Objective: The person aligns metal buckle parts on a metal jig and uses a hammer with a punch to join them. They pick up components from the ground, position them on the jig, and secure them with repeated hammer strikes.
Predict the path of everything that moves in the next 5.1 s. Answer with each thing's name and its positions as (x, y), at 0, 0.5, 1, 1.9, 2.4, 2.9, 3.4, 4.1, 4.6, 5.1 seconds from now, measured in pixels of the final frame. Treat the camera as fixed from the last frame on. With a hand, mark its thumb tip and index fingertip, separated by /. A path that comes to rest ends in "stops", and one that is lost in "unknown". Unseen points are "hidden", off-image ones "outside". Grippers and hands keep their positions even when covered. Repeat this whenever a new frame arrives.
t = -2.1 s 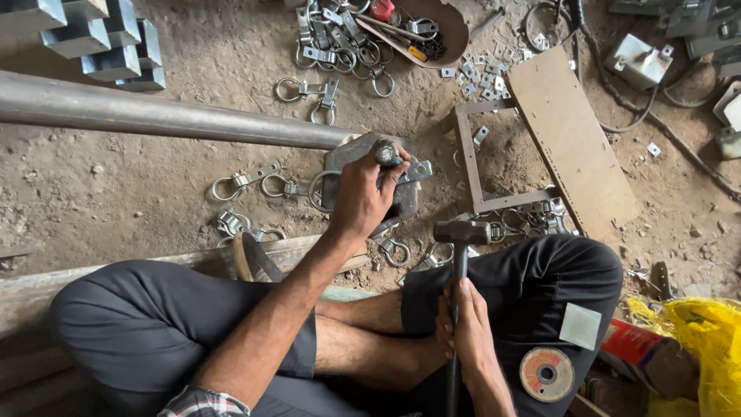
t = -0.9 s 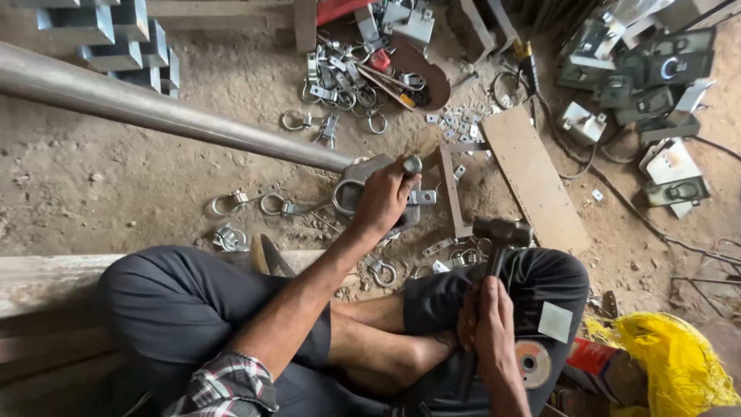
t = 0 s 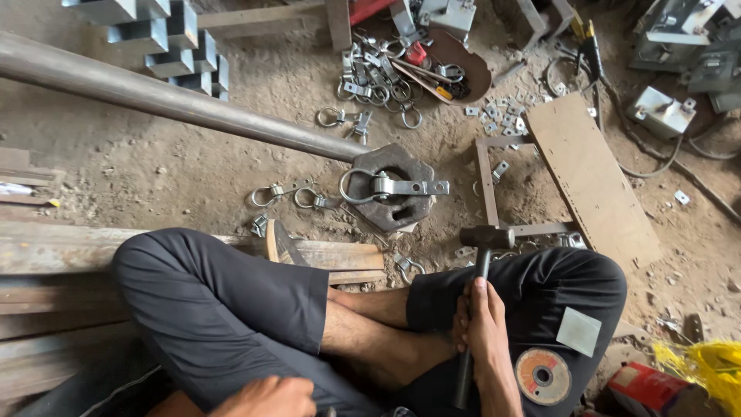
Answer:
hammer with dark metal handle: (482, 269) (488, 275) (485, 271) (429, 196) (467, 206) (454, 238) stops
metal buckle strap with ring: (394, 186) (394, 186) (378, 187) (377, 186) (377, 183) (376, 190) (379, 185) (380, 178) (385, 180) (386, 179)
left hand: (304, 411)/(298, 411) (355, 209)/(366, 183) (341, 183)/(338, 187) (366, 193)/(345, 180) (371, 206)/(354, 174) (362, 209)/(355, 181) (360, 191)/(357, 187) (344, 175)/(342, 170) (345, 168)/(350, 167) (346, 190)/(355, 164)
right hand: (481, 278)/(464, 296) (487, 284)/(469, 301) (486, 280)/(467, 297) (413, 210)/(415, 216) (467, 225)/(449, 238) (451, 250)/(439, 260) (453, 250)/(440, 261) (455, 250)/(441, 261) (453, 251)/(440, 263) (446, 249)/(443, 255)

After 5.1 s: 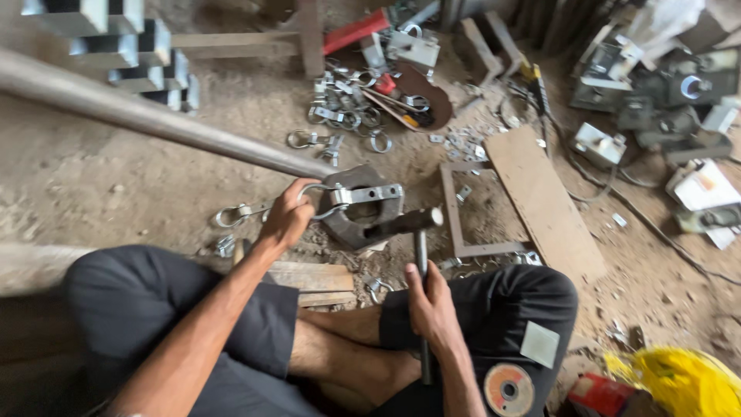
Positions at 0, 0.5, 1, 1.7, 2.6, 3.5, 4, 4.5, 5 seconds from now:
hammer with dark metal handle: (421, 255) (421, 259) (420, 262) (420, 251) (417, 227) (384, 256) (415, 271) (553, 328) outside
steel punch: hidden hidden hidden hidden hidden outside (272, 391) (475, 353) (487, 409)
metal buckle strap with ring: (351, 197) (354, 209) (358, 209) (365, 201) (372, 203) (361, 187) stops
orange grinding disc: (508, 389) (508, 389) (508, 389) (508, 389) (508, 389) (508, 389) (508, 389) (503, 387) outside
small square metal plate: (540, 344) (540, 344) (540, 344) (540, 344) (540, 344) (540, 344) (540, 344) (540, 344) outside
left hand: (311, 209)/(320, 183) (324, 208)/(314, 182) (353, 242)/(360, 197) (361, 237)/(369, 191) (364, 236)/(362, 189) outside (269, 406)/(273, 371) (491, 385)/(475, 360) outside
right hand: (410, 266)/(407, 273) (401, 274)/(409, 286) (397, 277)/(408, 292) (416, 264)/(413, 274) (413, 243)/(414, 256) (373, 273)/(381, 266) (399, 290)/(407, 293) (528, 347)/(554, 341) outside

